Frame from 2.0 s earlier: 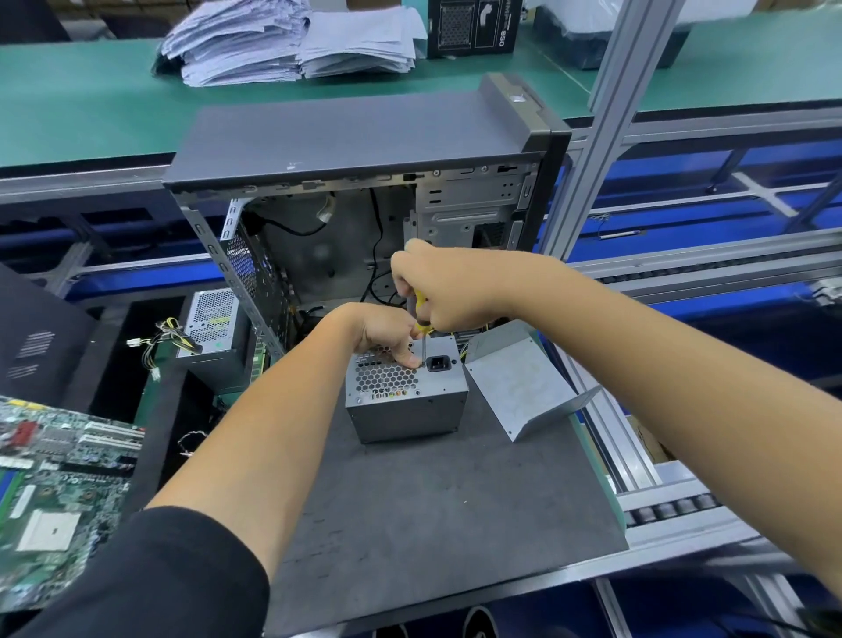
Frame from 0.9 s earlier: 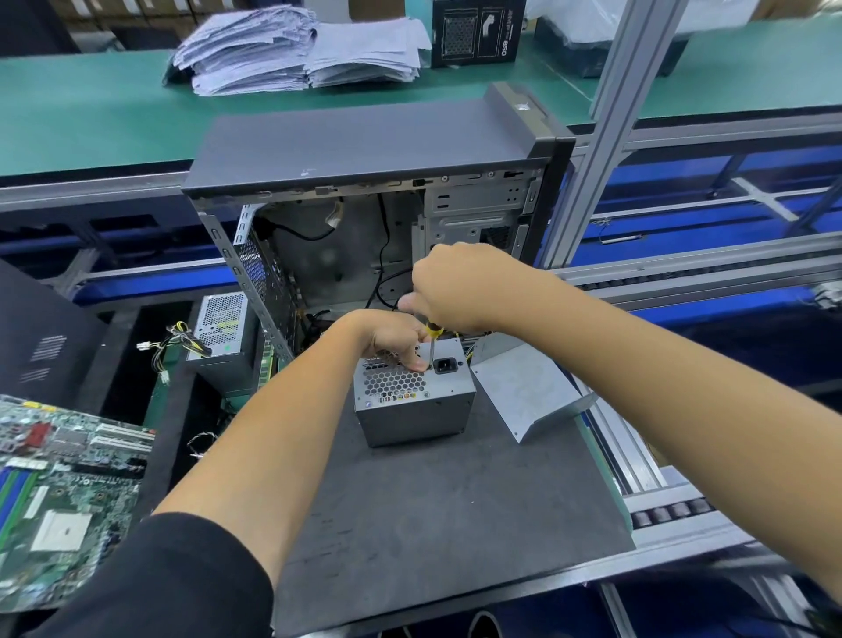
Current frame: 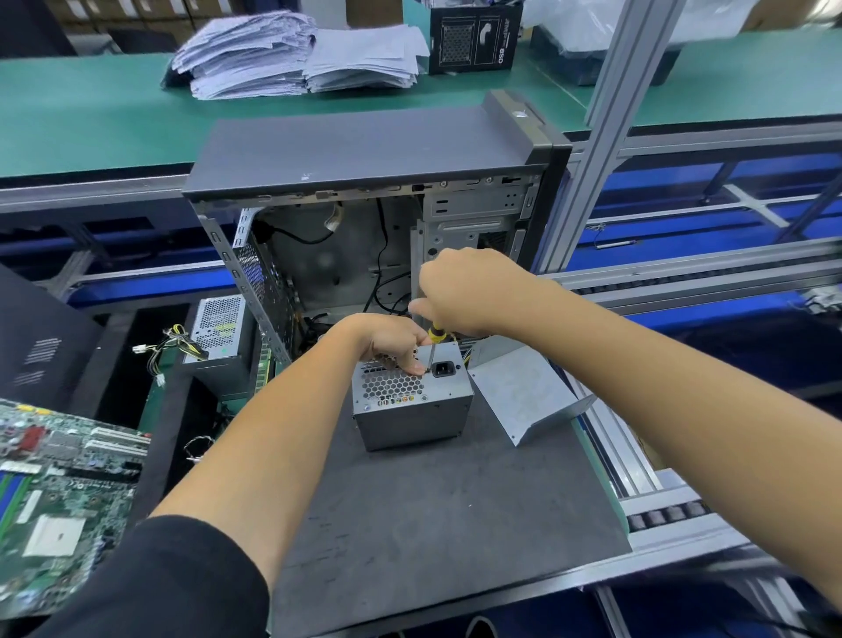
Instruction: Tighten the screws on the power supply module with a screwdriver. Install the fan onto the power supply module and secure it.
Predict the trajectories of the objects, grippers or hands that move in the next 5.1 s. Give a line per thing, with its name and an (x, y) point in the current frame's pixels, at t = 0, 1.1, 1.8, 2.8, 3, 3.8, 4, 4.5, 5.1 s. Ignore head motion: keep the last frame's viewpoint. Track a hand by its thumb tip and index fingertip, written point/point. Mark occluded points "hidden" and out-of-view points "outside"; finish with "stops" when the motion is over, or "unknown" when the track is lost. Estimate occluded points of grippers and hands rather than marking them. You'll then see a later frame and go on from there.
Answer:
gray metal power supply module: (412, 397) (411, 398) (411, 398) (417, 406) (418, 414) (428, 481) (424, 469) (422, 452) (421, 460)
yellow and black screwdriver: (435, 333) (431, 338) (432, 336) (447, 298) (451, 327) (453, 380) (445, 391) (424, 390) (387, 352)
left hand: (418, 370)/(421, 359) (417, 370)/(424, 357) (415, 370)/(409, 354) (430, 398)/(433, 384) (431, 396)/(430, 397) (449, 503)/(448, 485) (450, 514)/(446, 497) (452, 495)/(435, 473) (340, 359)/(320, 341)
right hand: (414, 294)/(447, 291) (409, 297)/(443, 293) (407, 295)/(439, 298) (427, 287)/(445, 284) (417, 295)/(439, 298) (404, 354)/(423, 350) (399, 368)/(415, 364) (378, 375)/(392, 371) (396, 352)/(406, 358)

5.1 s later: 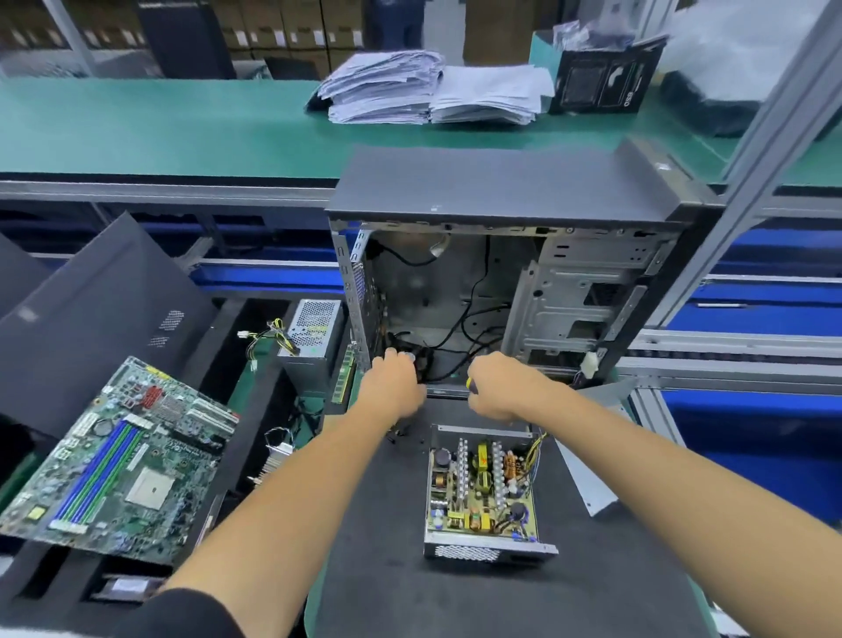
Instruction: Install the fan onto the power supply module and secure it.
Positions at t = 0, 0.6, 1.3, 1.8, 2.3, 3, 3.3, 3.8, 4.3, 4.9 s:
yellow and black screwdriver: (474, 385) (479, 382) (477, 364) (488, 381) (544, 439) (544, 439) (547, 437) (582, 446) (576, 455) (512, 455)
black cooling fan: (410, 355) (423, 352) (443, 379) (458, 426) (474, 493) (473, 488) (469, 481) (446, 464) (457, 485) (457, 510)
left hand: (421, 381)/(404, 359) (436, 367)/(407, 336) (471, 395)/(438, 346) (459, 414)/(455, 387) (451, 456)/(453, 456) (445, 434)/(461, 444) (451, 461)/(467, 442) (439, 423)/(463, 424) (444, 451)/(465, 439) (425, 496)/(449, 469)
right hand: (483, 387)/(493, 396) (485, 387)/(492, 392) (469, 371)/(480, 371) (468, 412)/(475, 400) (499, 466)/(486, 448) (495, 454)/(483, 444) (498, 454)/(486, 442) (542, 468)/(543, 469) (511, 467)/(520, 469) (481, 477)/(489, 476)

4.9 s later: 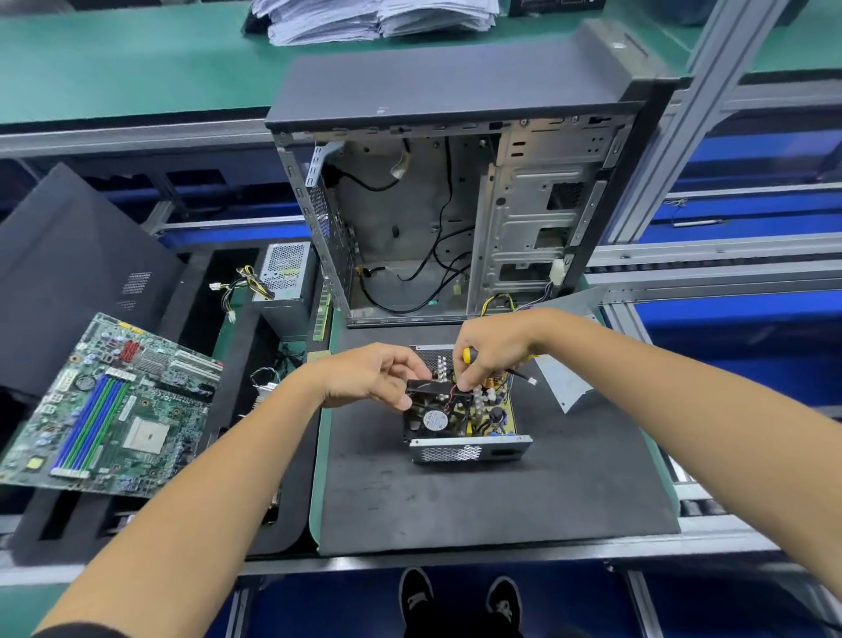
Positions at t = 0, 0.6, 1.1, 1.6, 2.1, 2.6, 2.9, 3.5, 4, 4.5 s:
gray metal power supply module: (466, 414) (466, 414) (466, 414) (466, 414) (466, 416) (467, 414) (480, 422) (473, 375) (473, 370) (474, 366)
yellow and black screwdriver: (484, 360) (517, 376) (525, 386) (503, 386) (508, 392) (497, 403) (501, 372) (514, 319) (473, 310) (466, 298)
black cooling fan: (435, 413) (435, 423) (435, 425) (441, 433) (443, 434) (440, 432) (459, 432) (453, 368) (451, 360) (451, 353)
left hand: (405, 407)/(427, 381) (442, 415)/(461, 398) (464, 422)/(466, 409) (473, 427)/(470, 421) (446, 430)/(447, 427) (416, 463)/(416, 436) (427, 431)/(434, 405) (430, 345)/(445, 349) (431, 336)/(439, 341) (432, 328)/(438, 333)
right hand: (457, 383)/(464, 383) (496, 404)/(490, 403) (519, 412)/(515, 415) (502, 416)/(504, 408) (485, 438)/(471, 419) (476, 454)/(472, 427) (488, 422)/(487, 391) (472, 351)/(482, 341) (457, 338)/(462, 331) (446, 329)/(448, 312)

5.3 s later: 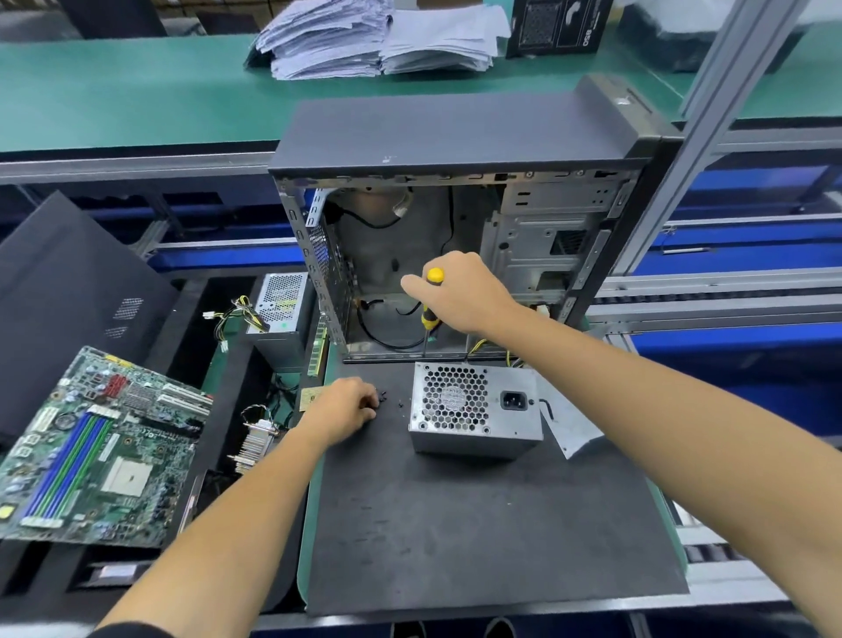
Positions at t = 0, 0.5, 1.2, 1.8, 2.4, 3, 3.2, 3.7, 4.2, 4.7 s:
yellow and black screwdriver: (430, 313) (413, 288) (440, 286) (451, 307) (436, 327) (437, 328) (433, 326) (430, 334) stops
small screw: hidden (391, 336) (412, 338) (442, 362) (435, 369) hidden hidden hidden hidden hidden
left hand: (372, 409)/(374, 403) (388, 344)/(390, 334) (410, 348)/(417, 338) (438, 367)/(447, 359) (435, 373)/(440, 364) (431, 376)/(433, 381) (431, 380)/(441, 378) (431, 381)/(430, 385) stops
right hand: (409, 276)/(450, 291) (398, 254)/(436, 279) (429, 250)/(466, 270) (433, 273)/(465, 290) (415, 296)/(454, 310) (414, 306)/(454, 309) (409, 313)/(431, 305) (428, 315)/(425, 313) (416, 307)/(437, 301) (434, 303)/(426, 310)

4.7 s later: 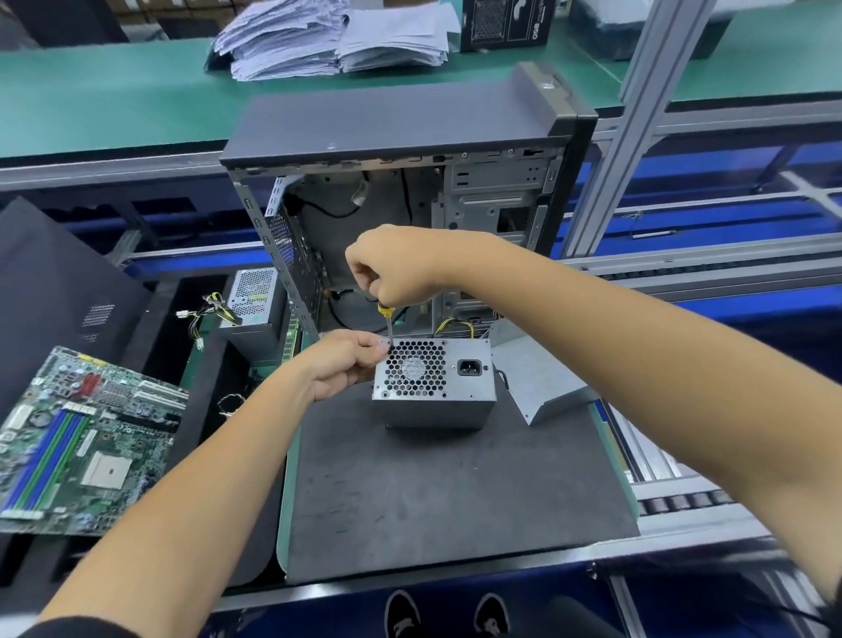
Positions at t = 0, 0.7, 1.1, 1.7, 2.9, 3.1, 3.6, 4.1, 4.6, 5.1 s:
yellow and black screwdriver: (385, 306) (393, 311) (399, 303) (396, 301) (391, 294) (393, 294) (393, 302) (393, 294) (390, 287) (392, 287)
left hand: (388, 352)/(388, 356) (383, 348)/(395, 350) (385, 355)/(392, 338) (389, 352)/(393, 338) (395, 347)/(400, 337) (395, 343)/(397, 333) (391, 353)/(395, 337) (390, 345)/(392, 343) (390, 340)/(389, 337) (396, 342)/(392, 335)
right hand: (383, 276)/(376, 283) (378, 285)/(405, 275) (393, 282)/(405, 288) (394, 280)/(401, 281) (382, 275)/(393, 275) (383, 274)/(393, 274) (382, 285)/(395, 282) (382, 277)/(395, 274) (388, 259)/(391, 266) (393, 262)/(395, 276)

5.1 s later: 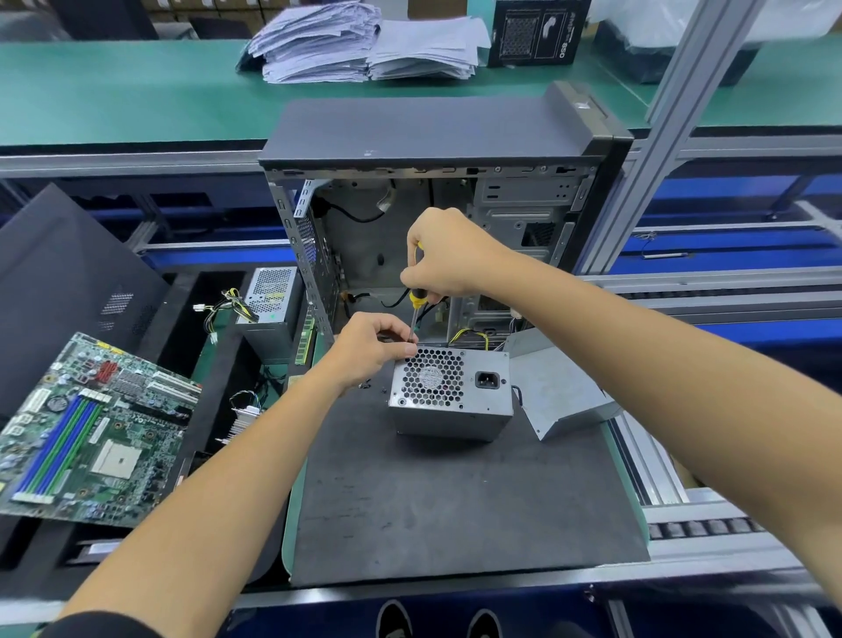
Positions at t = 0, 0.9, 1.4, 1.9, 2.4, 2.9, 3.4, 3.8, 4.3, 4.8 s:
yellow and black screwdriver: (418, 295) (406, 313) stops
left hand: (415, 349)/(412, 342) (407, 358)/(396, 362) (405, 356)/(414, 354) (403, 358)/(411, 355) (402, 355)/(405, 352) stops
right hand: (421, 270)/(421, 284) (387, 300)/(399, 297) (394, 300)/(403, 296) (391, 292)/(408, 284) (400, 281)/(408, 274) (407, 290)/(399, 282) (376, 281)/(411, 269) (370, 266)/(404, 267) (387, 264)/(416, 273) (389, 272)/(410, 276)

